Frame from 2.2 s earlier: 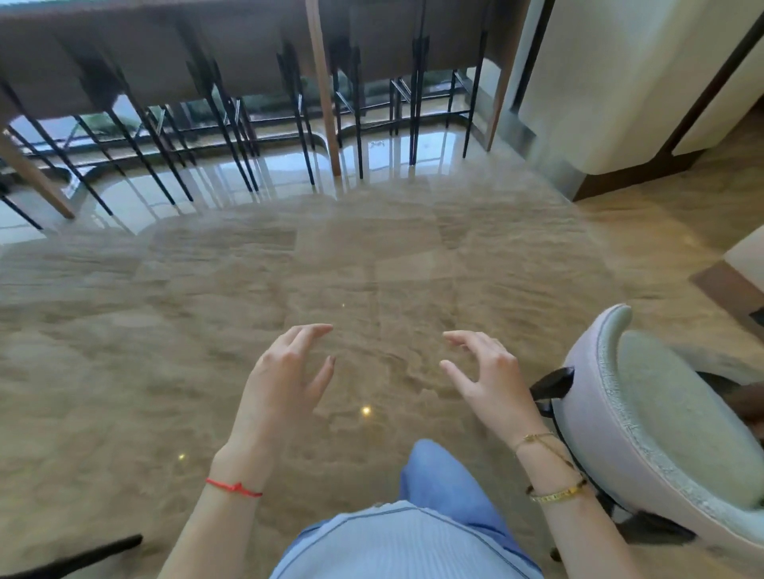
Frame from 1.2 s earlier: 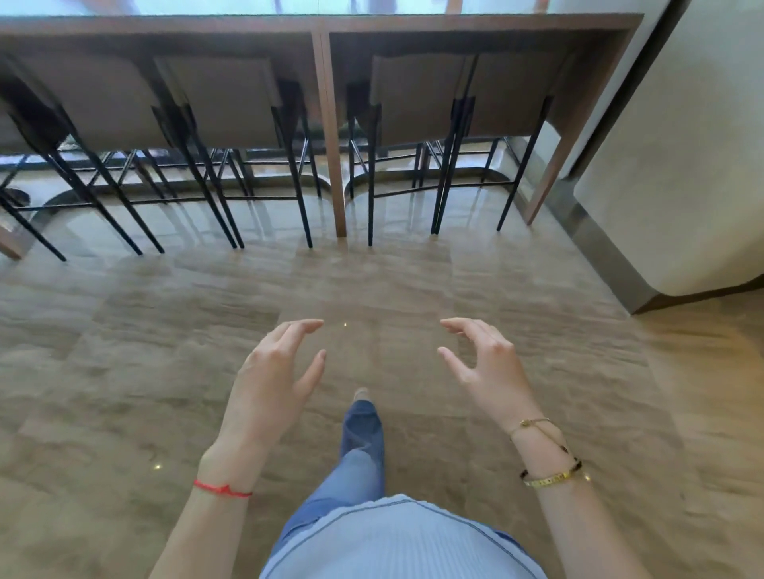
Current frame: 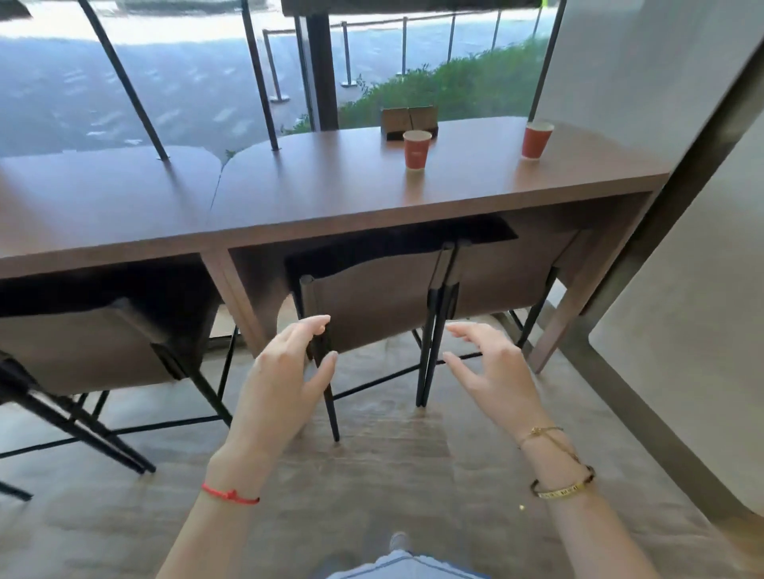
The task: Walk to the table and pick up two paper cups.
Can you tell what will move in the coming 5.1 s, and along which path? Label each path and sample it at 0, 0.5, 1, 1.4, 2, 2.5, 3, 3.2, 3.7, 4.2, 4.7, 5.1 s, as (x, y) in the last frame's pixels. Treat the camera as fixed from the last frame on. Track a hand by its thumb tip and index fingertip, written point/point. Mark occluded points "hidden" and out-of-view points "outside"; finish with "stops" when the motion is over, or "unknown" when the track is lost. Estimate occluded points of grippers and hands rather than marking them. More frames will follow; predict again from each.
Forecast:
red paper cup: (417, 150) (417, 150) (417, 150) (416, 146) (427, 146) (473, 158) (494, 222) (513, 260) (604, 472) outside hidden hidden
red paper cup: (536, 141) (536, 141) (536, 141) (536, 139) (520, 142) (543, 180) (565, 271) (577, 332) outside hidden hidden hidden
left hand: (334, 357)/(326, 317) (392, 196)/(378, 165) (420, 152)/(397, 119) (431, 150)/(404, 113) (440, 146)/(422, 118) (486, 160)/(474, 127) (493, 229)/(507, 186) (505, 267)/(529, 226) (574, 477)/(649, 447) unknown
right hand: (447, 355)/(447, 328) (465, 214)/(468, 197) (496, 144)/(511, 126) (523, 132)/(556, 108) (512, 135)/(535, 112) (531, 173)/(556, 146) (538, 255)/(583, 235) (546, 307)/(606, 298) (575, 557)/outside unknown

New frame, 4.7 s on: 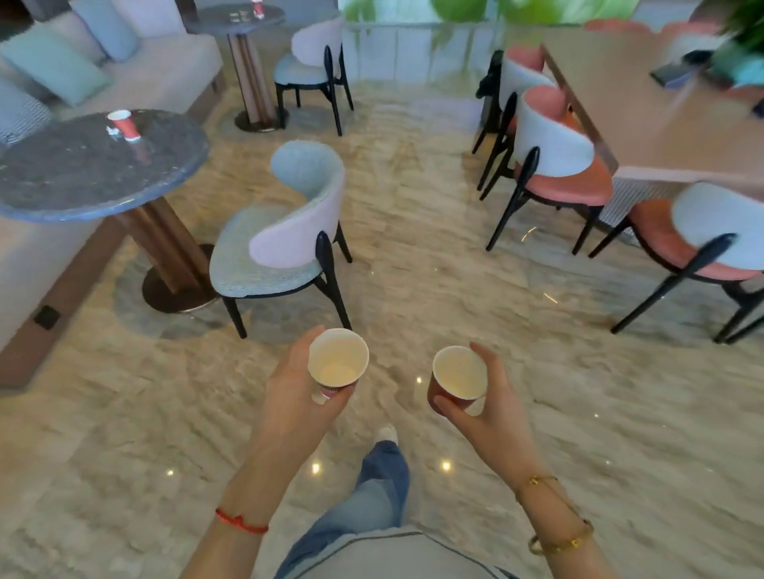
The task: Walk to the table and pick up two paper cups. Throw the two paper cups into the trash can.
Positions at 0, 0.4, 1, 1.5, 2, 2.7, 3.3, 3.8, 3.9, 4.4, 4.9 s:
red paper cup: (337, 363) (397, 199) (443, 100) (439, 61) (443, 14) outside outside outside outside outside outside
red paper cup: (457, 380) (482, 217) (502, 112) (486, 70) (480, 29) outside outside outside outside outside (521, 2)
left hand: (360, 385)/(330, 329) (410, 218)/(398, 180) (452, 111)/(441, 84) (448, 69)/(437, 51) (450, 20)/(443, 4) outside outside outside outside outside outside
right hand: (435, 399)/(467, 346) (465, 233)/(495, 200) (489, 123)/(509, 101) (477, 78)/(491, 60) (472, 34)/(485, 22) outside outside outside outside outside outside

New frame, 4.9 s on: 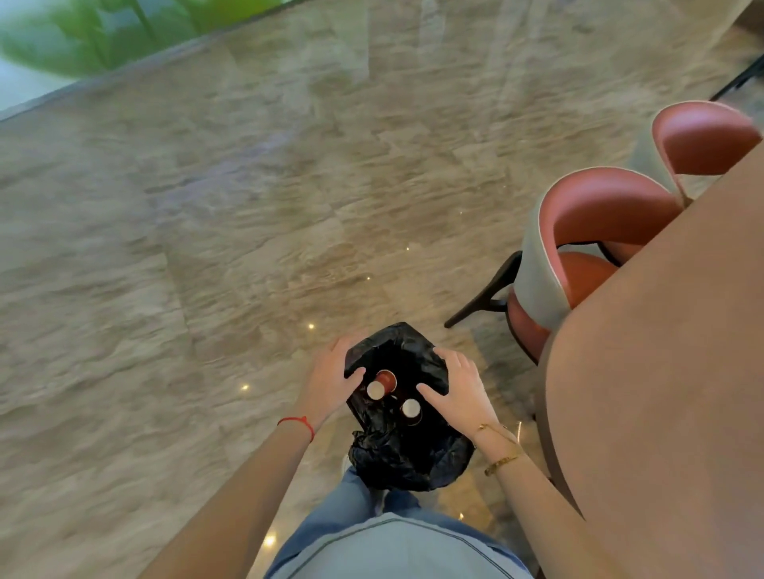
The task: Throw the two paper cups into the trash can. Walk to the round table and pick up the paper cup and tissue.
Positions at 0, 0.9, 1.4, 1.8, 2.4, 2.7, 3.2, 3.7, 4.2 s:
left hand: (364, 367)/(362, 333) outside outside unknown
right hand: (418, 382)/(438, 345) (342, 465)/(328, 420) outside outside unknown

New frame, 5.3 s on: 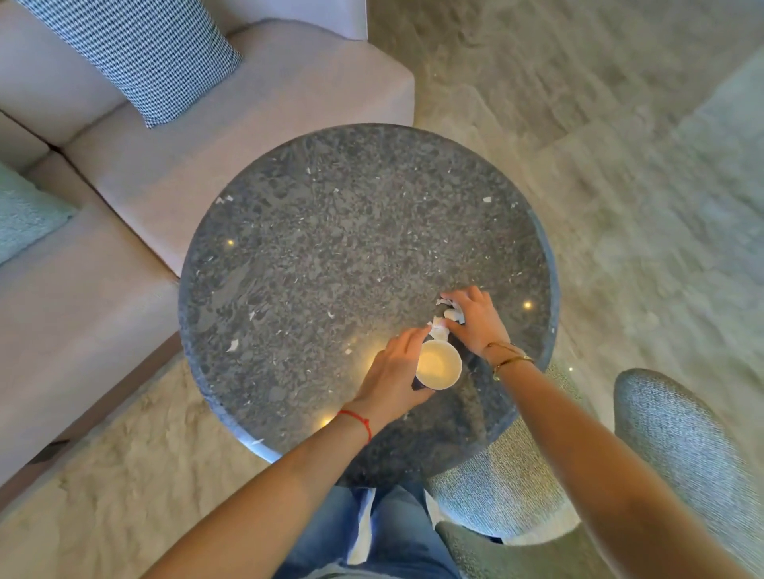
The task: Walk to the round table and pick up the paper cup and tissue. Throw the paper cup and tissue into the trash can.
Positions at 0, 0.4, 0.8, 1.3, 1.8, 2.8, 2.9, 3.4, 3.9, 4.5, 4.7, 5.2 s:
red paper cup: (437, 364) (420, 361) (404, 362) (353, 431) outside outside outside outside hidden hidden hidden hidden
crumpled white tissue: (449, 314) (440, 323) (451, 323) (457, 410) outside outside outside outside outside hidden outside outside
left hand: (434, 390)/(428, 329) (421, 383)/(413, 336) (413, 385)/(397, 340) (363, 459)/(346, 404) outside/(317, 551) outside outside outside unknown
right hand: (443, 322)/(446, 298) (442, 332)/(441, 309) (457, 325)/(452, 316) (457, 421)/(458, 405) outside outside outside outside unknown

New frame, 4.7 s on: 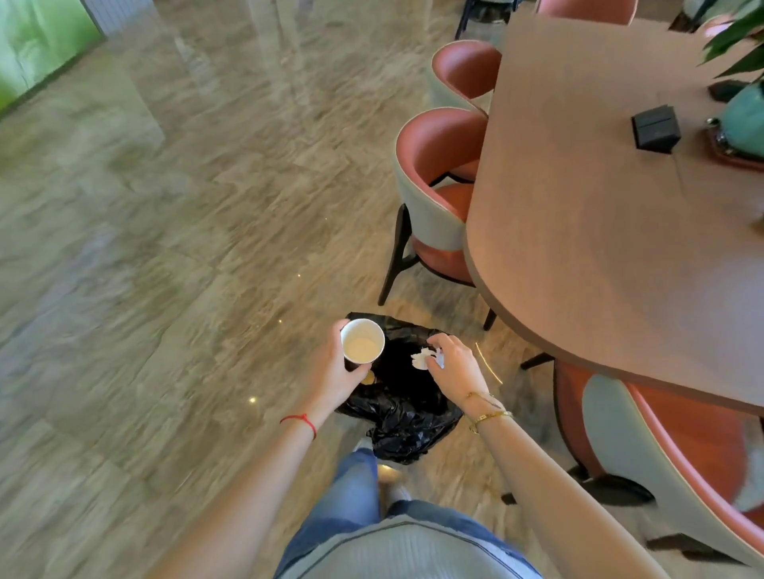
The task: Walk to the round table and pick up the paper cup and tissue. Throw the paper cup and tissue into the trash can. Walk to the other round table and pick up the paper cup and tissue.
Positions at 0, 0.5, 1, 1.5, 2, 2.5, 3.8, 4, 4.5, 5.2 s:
red paper cup: (362, 343) (350, 320) (350, 320) hidden hidden hidden hidden hidden hidden hidden
crumpled white tissue: (426, 359) (379, 342) hidden hidden hidden hidden hidden hidden hidden hidden
left hand: (374, 364)/(351, 326) (352, 321)/(353, 291) (354, 302)/(365, 280) (455, 365)/(478, 342) outside outside unknown
right hand: (428, 354)/(429, 341) (421, 317)/(428, 301) (438, 338)/(452, 318) (543, 468)/(572, 450) outside outside unknown

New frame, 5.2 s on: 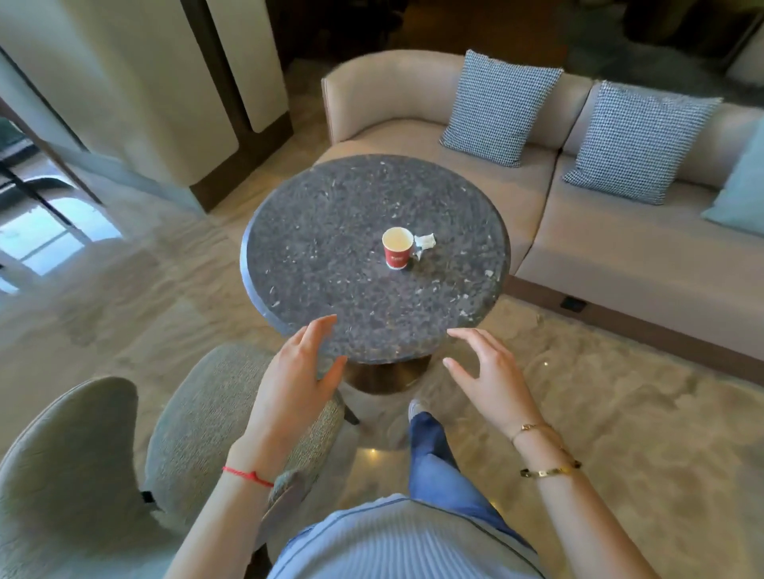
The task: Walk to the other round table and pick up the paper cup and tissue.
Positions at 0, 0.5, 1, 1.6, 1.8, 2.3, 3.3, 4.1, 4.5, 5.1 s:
red paper cup: (398, 247) (398, 247) (398, 247) (399, 240) (397, 239) (377, 245) outside hidden hidden hidden
crumpled white tissue: (424, 244) (424, 244) (420, 238) (417, 252) (418, 252) (419, 232) (312, 486) outside hidden hidden
left hand: (343, 358)/(335, 319) (395, 251)/(372, 220) (404, 251)/(381, 217) (406, 248)/(386, 219) (404, 243)/(386, 221) (390, 249)/(364, 225) outside unknown
right hand: (447, 361)/(447, 333) (444, 239)/(440, 221) (422, 250)/(418, 231) (422, 250)/(419, 249) (427, 248)/(423, 249) (420, 232)/(419, 226) (319, 487)/(311, 485) unknown

